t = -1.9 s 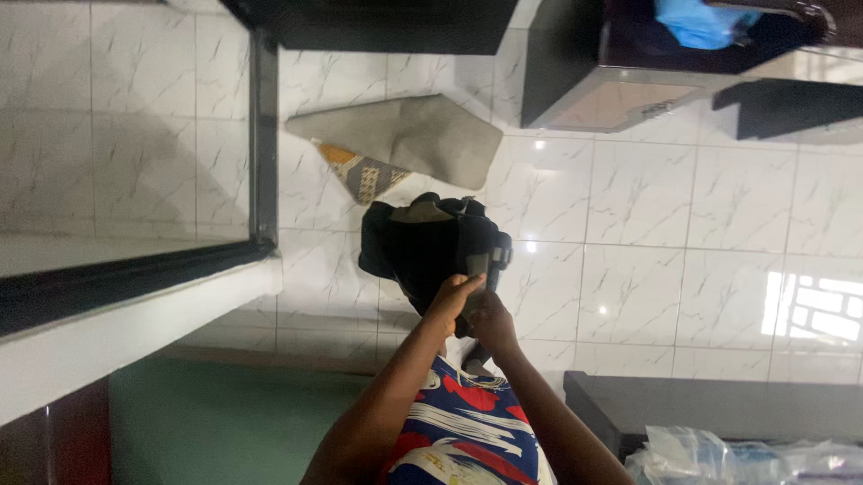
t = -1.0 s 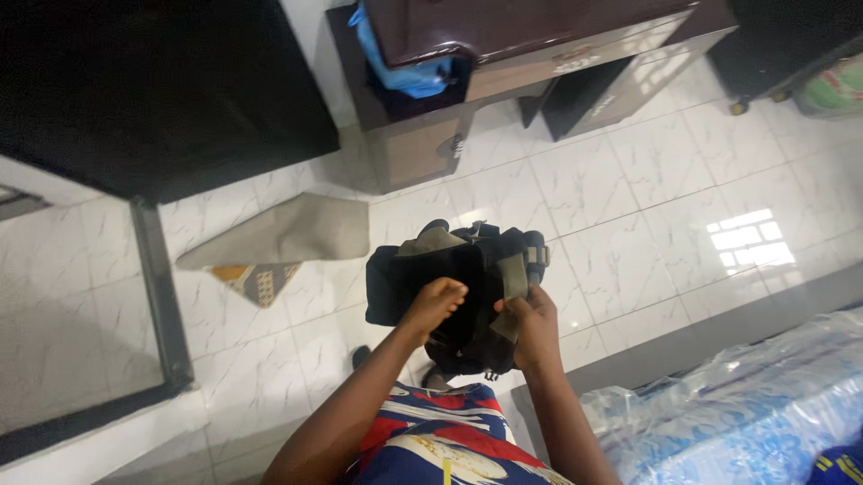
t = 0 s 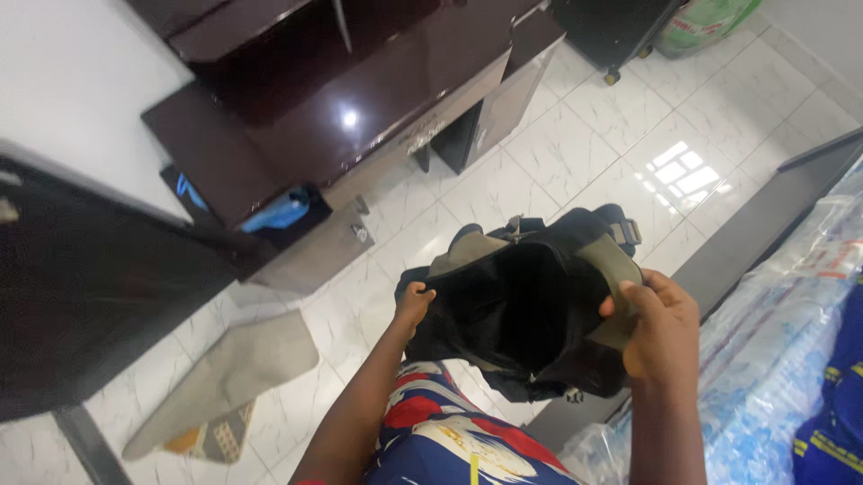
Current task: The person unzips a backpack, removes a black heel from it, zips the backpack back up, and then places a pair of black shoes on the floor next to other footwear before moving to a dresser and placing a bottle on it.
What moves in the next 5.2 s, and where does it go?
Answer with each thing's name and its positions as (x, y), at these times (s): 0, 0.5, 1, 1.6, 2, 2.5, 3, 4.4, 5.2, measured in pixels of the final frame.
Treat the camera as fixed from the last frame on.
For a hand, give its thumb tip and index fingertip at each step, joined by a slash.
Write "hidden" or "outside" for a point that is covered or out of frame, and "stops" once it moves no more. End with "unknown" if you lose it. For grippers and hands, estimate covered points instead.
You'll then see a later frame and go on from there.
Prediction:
black and khaki backpack: (519, 307) (552, 220) (640, 165) (826, 89) outside outside outside outside outside
left hand: (434, 291)/(423, 286) (451, 237)/(443, 239) (493, 205)/(464, 200) (634, 138)/(611, 104) (696, 87)/(704, 84) (862, 26)/outside outside outside outside
right hand: (626, 287)/(614, 275) (709, 175)/(688, 180) (842, 87)/(813, 89) outside outside outside outside outside outside

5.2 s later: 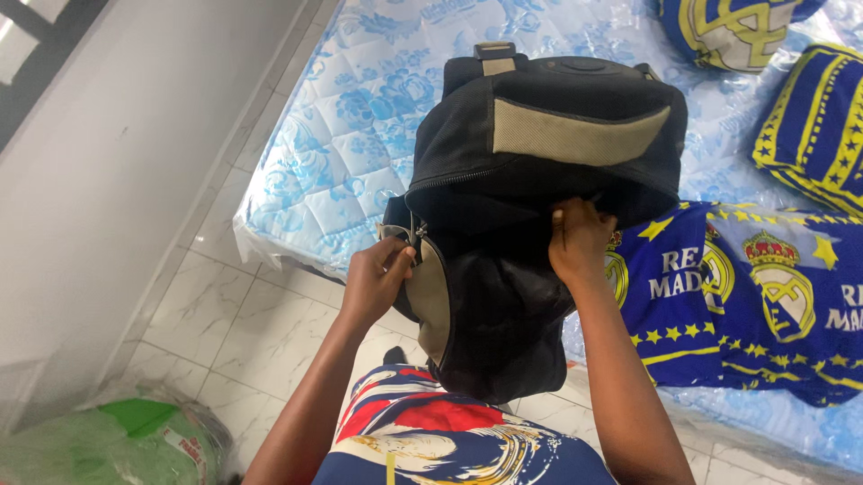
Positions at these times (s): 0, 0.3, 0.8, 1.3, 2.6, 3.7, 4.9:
black and khaki backpack: (533, 209) (536, 197) (529, 186) (521, 205) (530, 209) (516, 201) (516, 201)
black heeled shoe: hidden hidden hidden hidden hidden (511, 313) (318, 180)
left hand: (411, 248)/(410, 254) (402, 249)/(403, 252) (408, 238)/(406, 221) (402, 237)/(406, 220) (410, 234)/(409, 222) (400, 325)/(422, 268) (326, 194)/(314, 169)
right hand: (559, 211)/(555, 211) (554, 212)/(549, 205) (420, 263)/(429, 245) (531, 197)/(545, 177) (510, 202)/(518, 170) (593, 383)/(612, 355) (319, 255)/(312, 215)

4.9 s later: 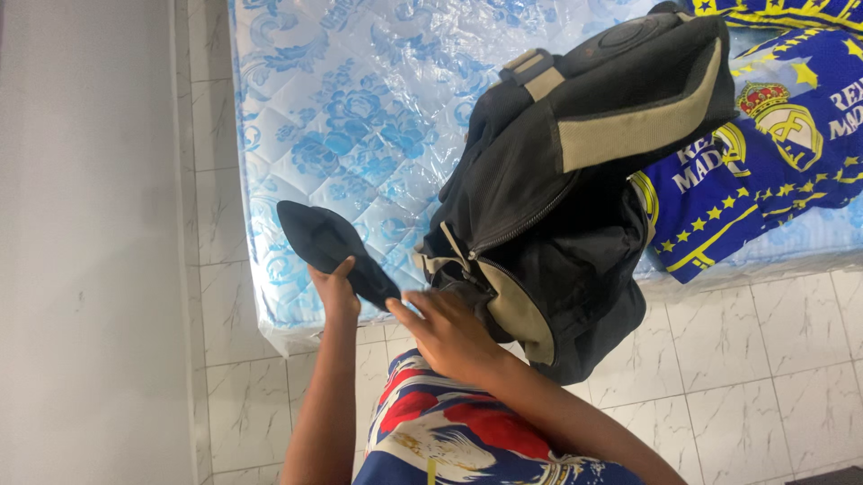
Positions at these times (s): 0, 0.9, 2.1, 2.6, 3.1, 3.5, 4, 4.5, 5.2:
black and khaki backpack: (573, 189) (579, 176) (606, 205) (606, 205) (603, 201) (595, 203) (601, 198) (597, 206) (589, 201)
left hand: (352, 262)/(324, 243) (464, 263)/(441, 222) (476, 270)/(475, 261) (465, 260)/(466, 254) (463, 267)/(465, 249) (461, 264)/(461, 251) (465, 270)/(464, 256) (459, 270)/(450, 255) (450, 287)/(441, 268)
right hand: (414, 335)/(391, 304) (526, 185)/(528, 163) (505, 285)/(500, 269) (508, 284)/(512, 286) (509, 280)/(515, 288) (508, 282)/(513, 286) (512, 280)/(514, 283) (473, 269)/(462, 264) (485, 262)/(475, 266)

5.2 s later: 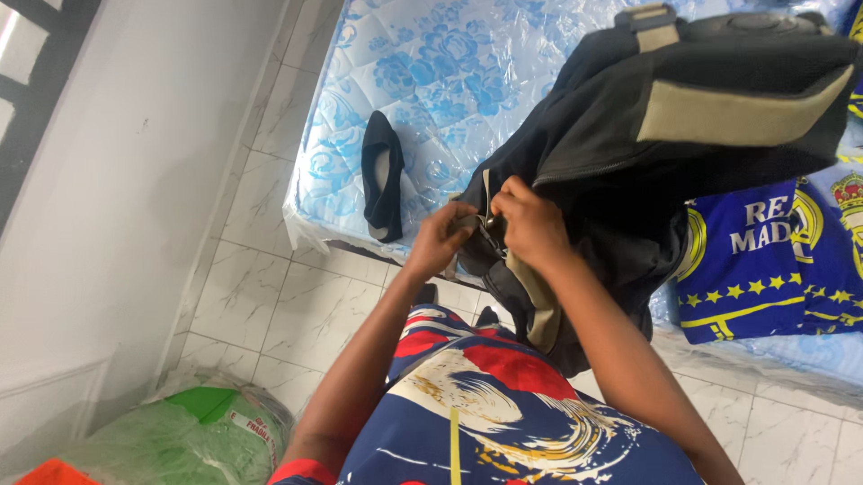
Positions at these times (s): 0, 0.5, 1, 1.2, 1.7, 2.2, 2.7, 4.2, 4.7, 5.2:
black and khaki backpack: (641, 175) (639, 175) (645, 174) (643, 177) (650, 176) (636, 176) (643, 174) (626, 195) (647, 208) (657, 212)
left hand: (468, 228)/(468, 207) (492, 231)/(487, 216) (496, 221)/(495, 217) (488, 222)/(491, 217) (491, 226)/(493, 220) (449, 176)/(450, 170) (484, 224)/(489, 207) (499, 224)/(500, 205) (576, 292)/(599, 262) (531, 221)/(533, 216)
right hand: (511, 214)/(500, 213) (494, 243)/(501, 245) (493, 250)/(506, 240) (487, 249)/(506, 238) (490, 259)/(508, 244) (499, 268)/(509, 258) (512, 218)/(513, 212) (520, 332)/(545, 311) (609, 291)/(606, 269) (835, 295)/(836, 285)

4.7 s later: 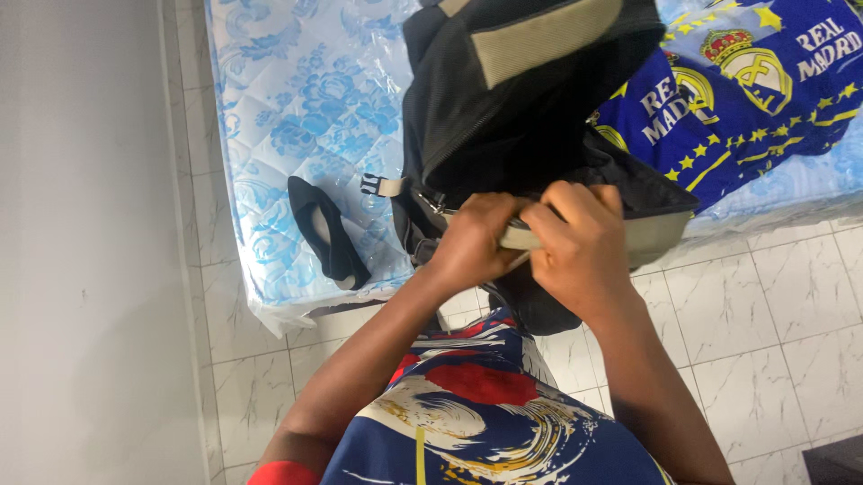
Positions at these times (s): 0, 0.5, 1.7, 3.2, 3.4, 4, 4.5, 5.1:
black and khaki backpack: (539, 148) (551, 147) (548, 129) (569, 140) (564, 136) (561, 132) (550, 134) (505, 138)
left hand: (524, 248)/(528, 212) (454, 207)/(454, 201) (431, 199)/(436, 219) (450, 152)/(447, 144) (443, 156)/(441, 148) (690, 59)/(683, 51) (663, 74)/(669, 48) (643, 71)/(651, 41)
right hand: (547, 232)/(533, 216) (723, 143)/(717, 135) (700, 92)/(698, 93) (575, 62)/(587, 62) (673, 17)/(694, 5) (708, 28)/(729, 20) (654, 75)/(674, 67) (593, 122)/(599, 119)

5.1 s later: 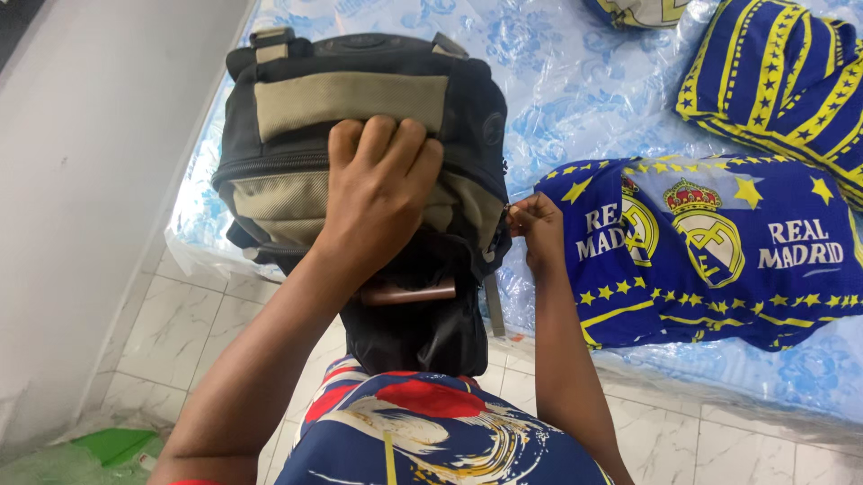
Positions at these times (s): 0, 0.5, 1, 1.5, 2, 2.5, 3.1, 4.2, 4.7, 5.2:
black and khaki backpack: (371, 182) (382, 194) (403, 196) (418, 214) (416, 215) (408, 223) (375, 222) (385, 172) (385, 193) (394, 193)
left hand: (426, 167)/(433, 143) (318, 252)/(293, 236) (354, 331)/(362, 327) (372, 371)/(380, 360) (362, 392)/(370, 373) (328, 322)/(354, 323) (264, 284)/(325, 275) (469, 271)/(463, 234) (511, 270)/(517, 257) (502, 296)/(480, 277)
right hand: (513, 211)/(518, 211) (514, 268)/(512, 269) (488, 308)/(483, 310) (481, 292)/(481, 289) (447, 269)/(452, 247) (492, 335)/(487, 327) (503, 323)/(492, 302) (514, 287)/(520, 275) (520, 266)/(529, 255) (489, 276)/(500, 267)

